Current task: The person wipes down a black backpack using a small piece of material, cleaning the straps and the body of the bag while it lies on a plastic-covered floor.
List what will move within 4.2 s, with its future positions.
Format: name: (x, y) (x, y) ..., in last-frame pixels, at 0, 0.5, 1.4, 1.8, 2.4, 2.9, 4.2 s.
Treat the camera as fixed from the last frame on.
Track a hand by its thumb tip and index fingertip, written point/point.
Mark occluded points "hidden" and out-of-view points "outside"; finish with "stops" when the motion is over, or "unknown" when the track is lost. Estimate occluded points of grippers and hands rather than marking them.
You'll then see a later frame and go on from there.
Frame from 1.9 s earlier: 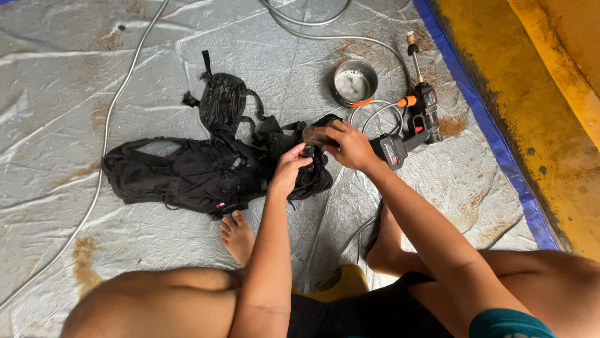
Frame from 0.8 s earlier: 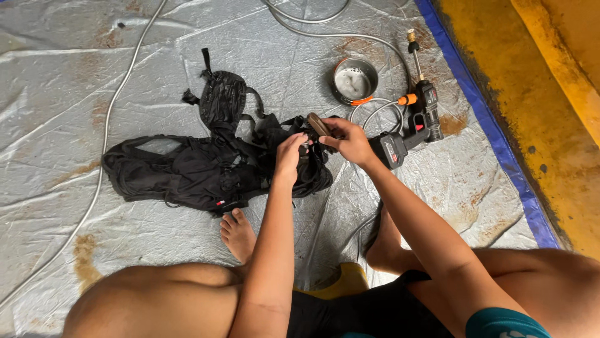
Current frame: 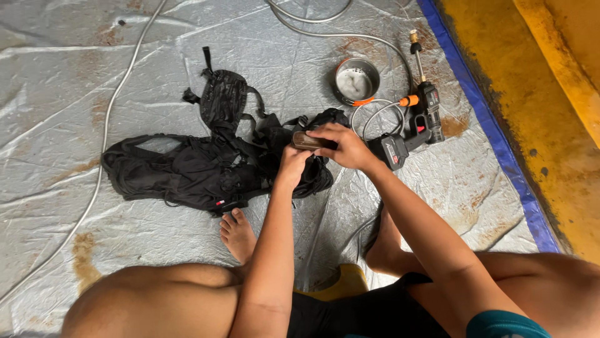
wooden scrub brush: (313, 142) (325, 128) (326, 133) (322, 142) (319, 137) (325, 125) (319, 139)
right hand: (313, 153)/(308, 135) (325, 139)/(321, 121) (326, 144)/(317, 127) (325, 147)/(315, 131) (320, 145)/(309, 129) (326, 137)/(321, 120) (321, 149)/(313, 131)

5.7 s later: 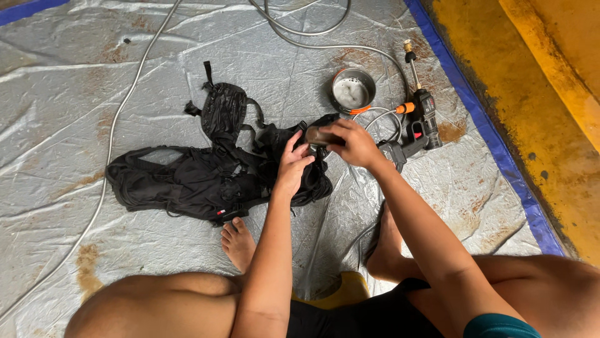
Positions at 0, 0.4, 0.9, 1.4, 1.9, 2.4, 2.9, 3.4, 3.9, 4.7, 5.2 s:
wooden scrub brush: (323, 137) (327, 131) (324, 143) (324, 145) (332, 131) (323, 139) (319, 146) (319, 142) (317, 147) (322, 133) (321, 145)
left hand: (315, 159)/(301, 129) (315, 159)/(303, 131) (316, 153)/(306, 138) (312, 155)/(300, 140) (306, 150)/(302, 139) (303, 145)/(307, 145) (303, 147)/(307, 146) (304, 145)/(308, 145) (301, 144)/(305, 141) (314, 150)/(304, 133) (309, 152)/(298, 136)
right hand: (328, 149)/(320, 130) (329, 145)/(325, 124) (326, 152)/(321, 139) (327, 155)/(320, 141) (326, 138)/(333, 123) (320, 144)/(320, 131) (318, 158)/(315, 134) (319, 153)/(319, 131) (314, 161)/(313, 135) (322, 145)/(322, 121) (320, 157)/(320, 136)

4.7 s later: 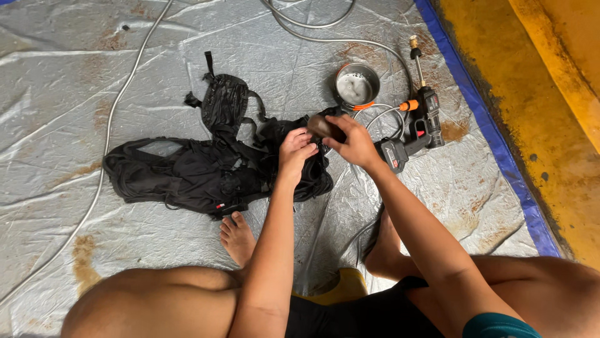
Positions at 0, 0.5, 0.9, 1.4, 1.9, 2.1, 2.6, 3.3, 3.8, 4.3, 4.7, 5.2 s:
wooden scrub brush: (325, 130) (323, 141) (326, 131) (325, 130) (321, 129) (318, 137) (321, 139) (322, 131) (320, 136) (316, 136) (317, 139) (312, 142)
left hand: (316, 146)/(306, 129) (310, 148)/(299, 132) (305, 142)/(297, 130) (308, 144)/(298, 139) (312, 140)/(305, 136) (310, 144)/(303, 139) (309, 148)/(304, 140) (304, 148)/(298, 139) (304, 146)/(299, 137) (296, 149)/(296, 137) (295, 148)/(295, 136) (298, 143)/(297, 136)
right hand: (324, 141)/(325, 117) (322, 153)/(322, 132) (323, 140)/(327, 123) (323, 139)/(328, 123) (321, 139)/(321, 119) (318, 146)/(314, 125) (321, 148)/(315, 128) (321, 139)/(323, 123) (319, 145)/(319, 127) (316, 142)/(316, 129) (320, 137)/(317, 126) (311, 153)/(310, 134)

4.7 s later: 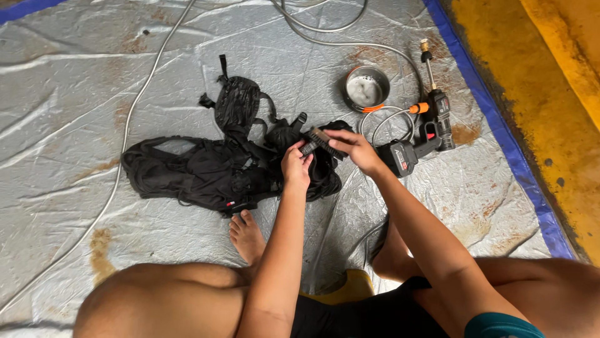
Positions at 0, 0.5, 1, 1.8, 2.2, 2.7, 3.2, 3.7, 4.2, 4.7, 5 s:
right hand: (328, 141)/(325, 130) (318, 156)/(318, 138) (325, 147)/(326, 127) (320, 153)/(319, 134) (323, 150)/(322, 131) (328, 145)/(329, 126) (320, 154)/(314, 137) (313, 148)/(324, 128) (309, 155)/(315, 132) (313, 148)/(322, 128) (318, 142)/(329, 124)

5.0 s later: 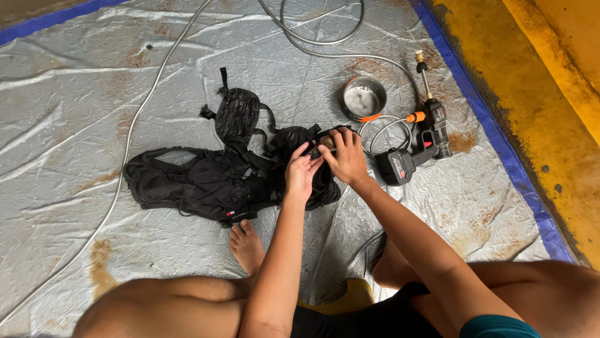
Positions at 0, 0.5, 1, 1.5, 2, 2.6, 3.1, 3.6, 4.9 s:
wooden scrub brush: (329, 143) (322, 151) (350, 137) (329, 149) (326, 147) (338, 138) (330, 143) (349, 146) (334, 146)
left hand: (309, 156)/(307, 142) (307, 158)/(305, 143) (320, 157)/(308, 141) (316, 155)/(307, 144) (309, 150)/(310, 143) (317, 152)/(310, 139) stops
right hand: (319, 148)/(330, 131) (310, 163)/(317, 141) (349, 125)/(347, 125) (321, 157)/(324, 137) (314, 158)/(324, 134) (328, 144)/(334, 128) (318, 158)/(327, 133) (350, 123)/(347, 139) (333, 159)/(333, 137)

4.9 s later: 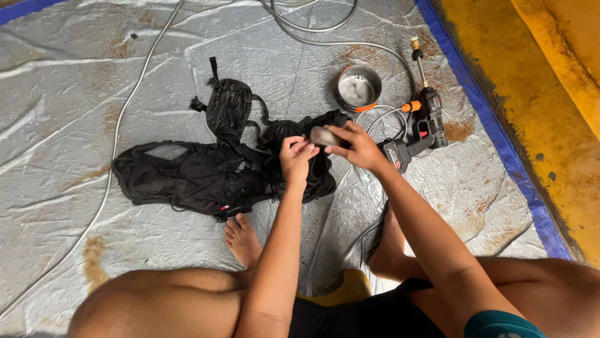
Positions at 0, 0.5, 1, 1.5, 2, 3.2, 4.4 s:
wooden scrub brush: (328, 137) (333, 131) (337, 127) (322, 146) (346, 131) (321, 142) (330, 140)
left hand: (312, 144)/(304, 137) (319, 144)/(312, 136) (317, 153)/(306, 135) (315, 150)/(308, 140) (328, 159)/(325, 152) (323, 158)/(316, 150) (323, 161)/(317, 152)
right hand: (327, 150)/(327, 128) (329, 134)/(330, 127) (328, 142)/(336, 128) (315, 164)/(324, 141) (331, 143)/(337, 134) (322, 152)/(322, 134) (319, 152)/(328, 131)

